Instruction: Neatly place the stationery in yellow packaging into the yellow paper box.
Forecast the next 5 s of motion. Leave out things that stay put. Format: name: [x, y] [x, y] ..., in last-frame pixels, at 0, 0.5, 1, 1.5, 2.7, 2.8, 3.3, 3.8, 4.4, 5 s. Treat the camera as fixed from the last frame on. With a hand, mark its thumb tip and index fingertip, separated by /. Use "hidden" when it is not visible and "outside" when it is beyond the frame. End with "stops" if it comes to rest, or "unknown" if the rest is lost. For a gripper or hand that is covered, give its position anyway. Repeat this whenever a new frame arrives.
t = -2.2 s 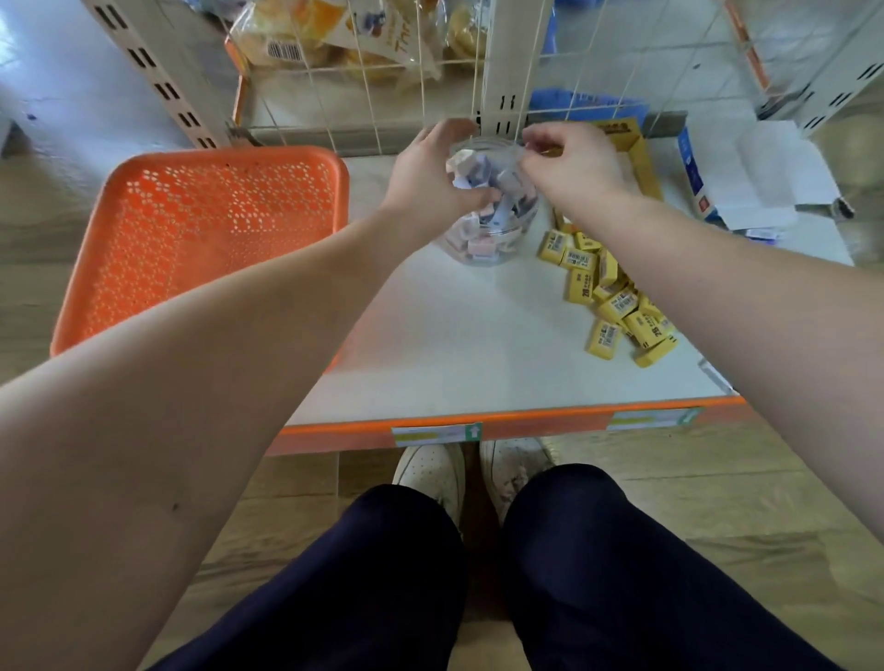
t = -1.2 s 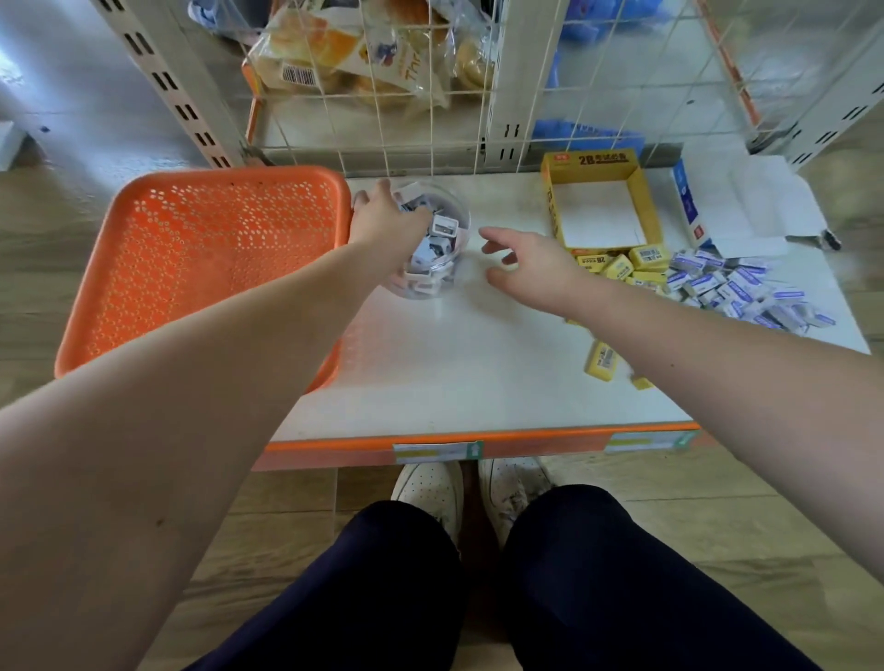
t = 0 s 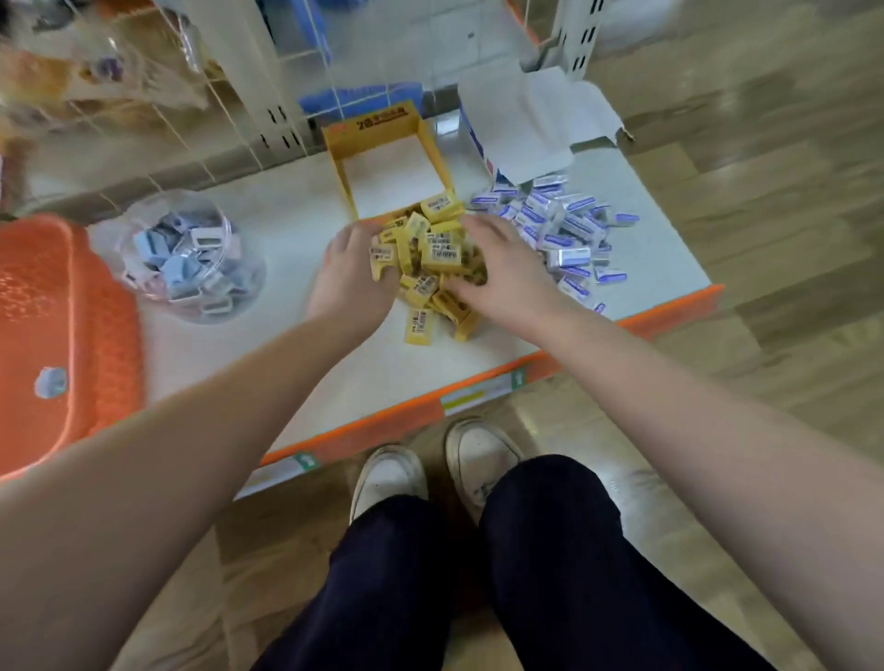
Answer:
yellow 2B paper display box: [389, 169] [389, 169] [389, 169] [356, 211] [337, 219] [337, 219] [337, 219] [337, 219] [337, 219] [294, 218]
yellow 2B eraser: [442, 249] [442, 249] [442, 252] [434, 249] [344, 217] [329, 213] [330, 221] [358, 233] [287, 391] [287, 391]
left hand: [387, 268]/[378, 225] [402, 218]/[416, 192] [398, 228]/[413, 213] [375, 265]/[393, 255] [346, 222]/[334, 199] [330, 221]/[318, 198] [315, 209]/[320, 213] [355, 243]/[347, 220] [362, 264]/[334, 229] [299, 273]/[303, 267]
right hand: [444, 278]/[461, 210] [439, 271]/[449, 198] [436, 267]/[431, 230] [426, 269]/[417, 232] [357, 216]/[339, 200] [343, 215]/[325, 200] [346, 216]/[332, 188] [377, 218]/[363, 204] [392, 209]/[374, 197] [414, 268]/[395, 258]

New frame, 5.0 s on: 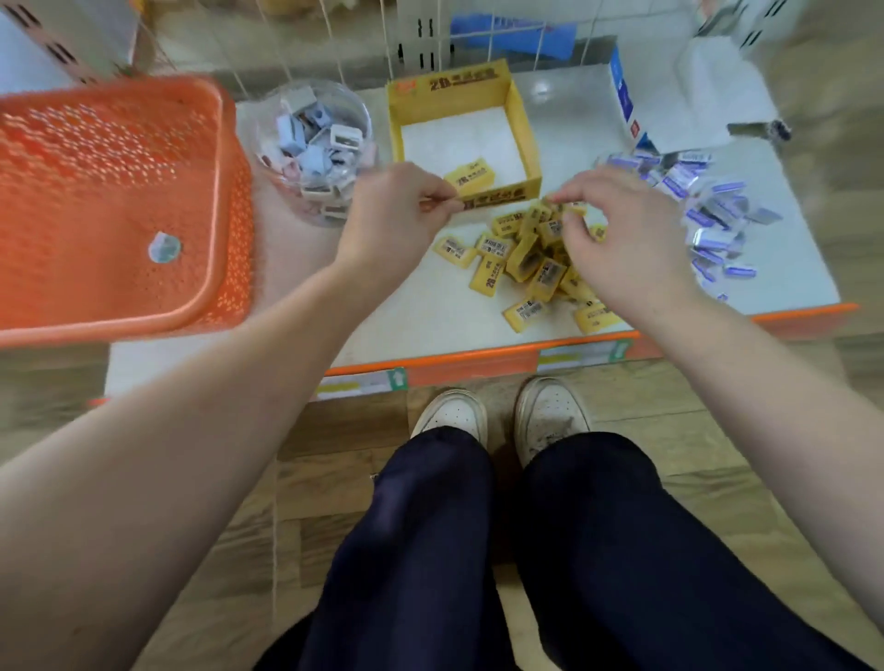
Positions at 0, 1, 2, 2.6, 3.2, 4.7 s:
yellow 2B paper display box: [461, 138] [364, 284] [373, 275] stops
yellow 2B eraser: [468, 176] [468, 176] [468, 176] [468, 176] [468, 176] [358, 263]
yellow 2B eraser: [454, 250] [454, 250] [467, 220] [388, 257] [404, 255] [398, 252]
left hand: [454, 193]/[454, 190] [365, 358]/[374, 350] [402, 240]/[410, 204] [384, 259]/[385, 236] [407, 269]/[387, 244] [364, 262]/[364, 234]
right hand: [570, 213]/[548, 200] [425, 334]/[420, 324] [465, 231]/[470, 205] [400, 240]/[386, 235] [405, 244]/[384, 218] [407, 249]/[390, 226]

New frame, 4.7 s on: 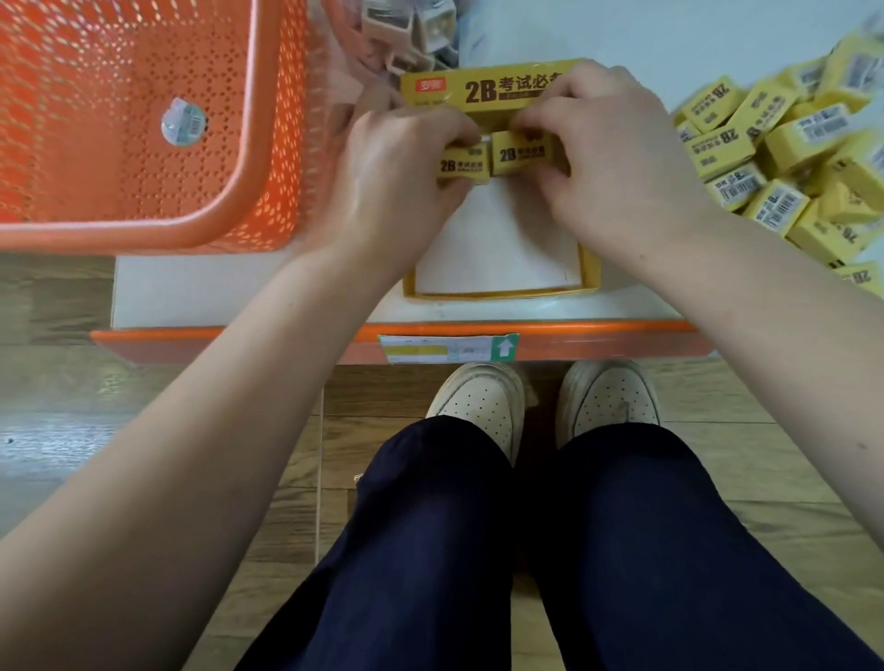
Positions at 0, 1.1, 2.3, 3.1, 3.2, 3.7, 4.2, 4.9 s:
yellow 2B paper display box: [500, 191] [500, 191] [576, 176] [550, 180] stops
yellow 2B eraser: [463, 162] [499, 155] [502, 141] stops
yellow 2B eraser: [522, 151] [555, 153] [552, 142] stops
yellow 2B eraser: hidden hidden hidden [684, 101] [685, 91] [652, 113] [592, 131] [501, 143]
yellow 2B eraser: [663, 206] [663, 206] [663, 206] [663, 206] [663, 206] [663, 206] [663, 206] [677, 151]
left hand: [467, 164]/[469, 117] [497, 170]/[484, 135] [496, 162]/[477, 82] [700, 118]/[677, 71] [688, 117]/[664, 62] [634, 96]/[618, 89] [593, 154]/[594, 102] [500, 165]/[497, 114]
right hand: [538, 145]/[511, 105] [579, 154]/[575, 132] [628, 143]/[606, 103] [780, 99]/[746, 87] [711, 99]/[690, 80] [640, 146]/[636, 84] [728, 152]/[689, 84] [685, 153]/[687, 116]

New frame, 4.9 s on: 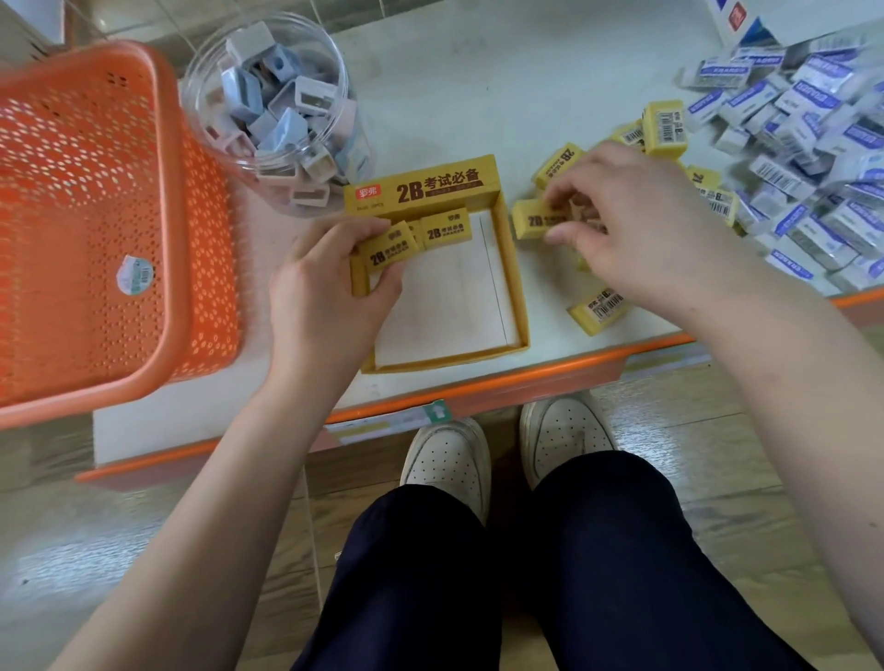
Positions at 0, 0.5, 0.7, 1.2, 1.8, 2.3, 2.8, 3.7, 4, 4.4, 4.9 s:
yellow 2B eraser: [388, 248] [391, 283] [392, 282] [395, 286] [390, 283] [390, 283] [390, 283] [390, 283] [390, 283] [390, 283] [399, 280]
yellow 2B eraser: [539, 219] [484, 217] [483, 213] [484, 222] [460, 267] [460, 284] [460, 284] [479, 252] [488, 219] [477, 225] [469, 214]
left hand: [396, 261]/[384, 221] [393, 301]/[389, 264] [397, 300]/[393, 262] [399, 301]/[395, 266] [384, 231]/[384, 191] [381, 226]/[378, 189] [377, 242]/[370, 212] [371, 233]/[369, 197] [362, 244]/[373, 213] [367, 256]/[368, 223] [397, 297]/[395, 259]
right hand: [543, 222]/[541, 189] [499, 209]/[483, 181] [490, 213]/[478, 177] [479, 222]/[463, 194] [465, 268]/[448, 235] [468, 218]/[459, 199] [442, 217]/[446, 196] [470, 257]/[466, 220] [487, 207]/[489, 180] [475, 227]/[478, 191] [404, 300]/[398, 251]

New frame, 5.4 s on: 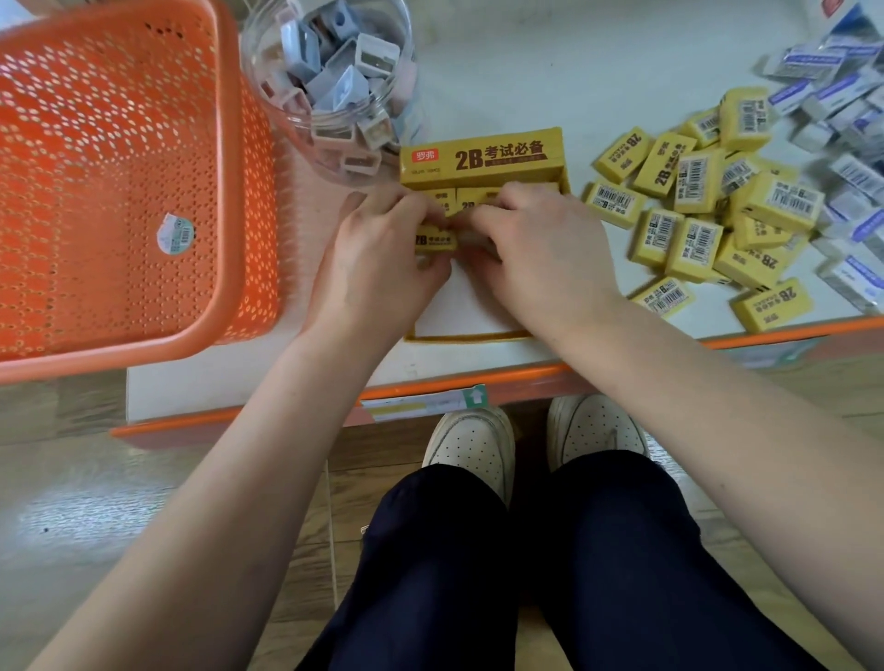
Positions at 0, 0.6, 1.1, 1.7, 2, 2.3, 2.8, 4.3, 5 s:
yellow 2B eraser: [613, 202] [613, 202] [626, 203] [436, 230] [442, 246] [437, 232] [469, 246] [492, 211] [453, 204]
yellow 2B eraser: [695, 180] [695, 180] [697, 177] [497, 243] [482, 257] [493, 268] stops
left hand: [433, 259]/[433, 223] [595, 203]/[597, 172] [613, 207]/[623, 172] [454, 243]/[442, 204] [454, 259]/[447, 218] [449, 247]/[442, 204] [487, 260]/[462, 207] [483, 211]/[476, 185] [452, 222]/[438, 182]
right hand: [467, 242]/[464, 227] [706, 126]/[684, 105] [670, 186]/[673, 136] [493, 220]/[486, 205] [508, 268]/[497, 265] [504, 272]/[498, 254] [504, 250]/[491, 196] [485, 244]/[490, 165] [500, 273]/[483, 240]

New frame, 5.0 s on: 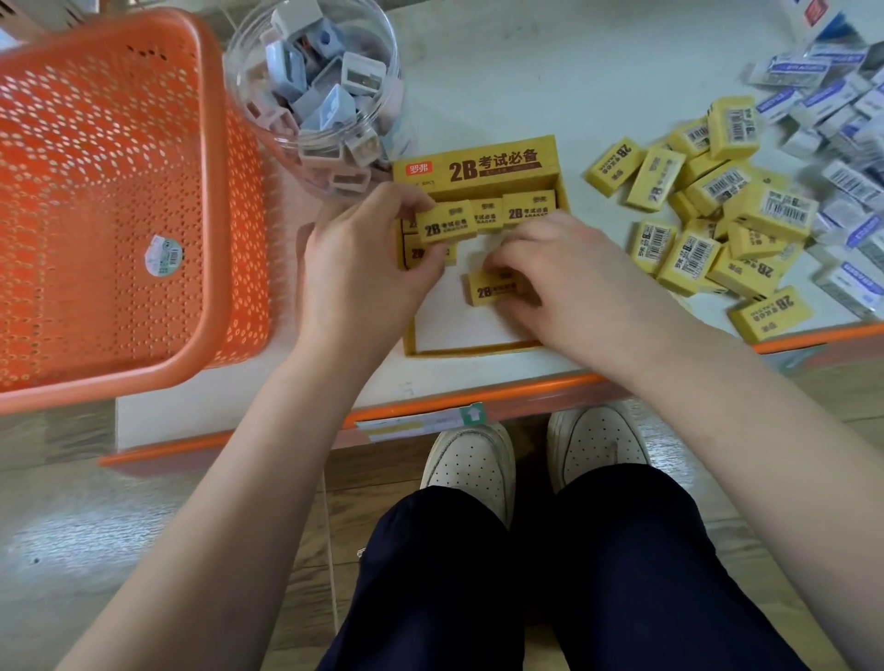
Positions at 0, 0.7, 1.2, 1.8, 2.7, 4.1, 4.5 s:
yellow 2B eraser: [446, 221] [492, 252] [487, 243] [485, 237] hidden [487, 242] hidden
yellow 2B eraser: [493, 286] [549, 236] [541, 238] [539, 227] [546, 227] hidden hidden
yellow 2B eraser: [652, 245] [652, 245] [652, 245] [652, 245] [652, 245] [483, 304] [490, 315]
yellow 2B eraser: [689, 260] [689, 260] [689, 260] [689, 260] [689, 260] [540, 241] [518, 234]
left hand: [446, 239]/[430, 199] [483, 266]/[471, 230] [501, 256]/[473, 227] [486, 254]/[468, 216] [519, 210]/[518, 174] [499, 328]/[486, 275] [486, 289]/[495, 227]
right hand: [497, 288]/[478, 255] [551, 230]/[530, 197] [547, 230]/[529, 204] [535, 231]/[544, 216] [676, 134]/[651, 110] [524, 261]/[517, 192] [478, 241]/[514, 223]

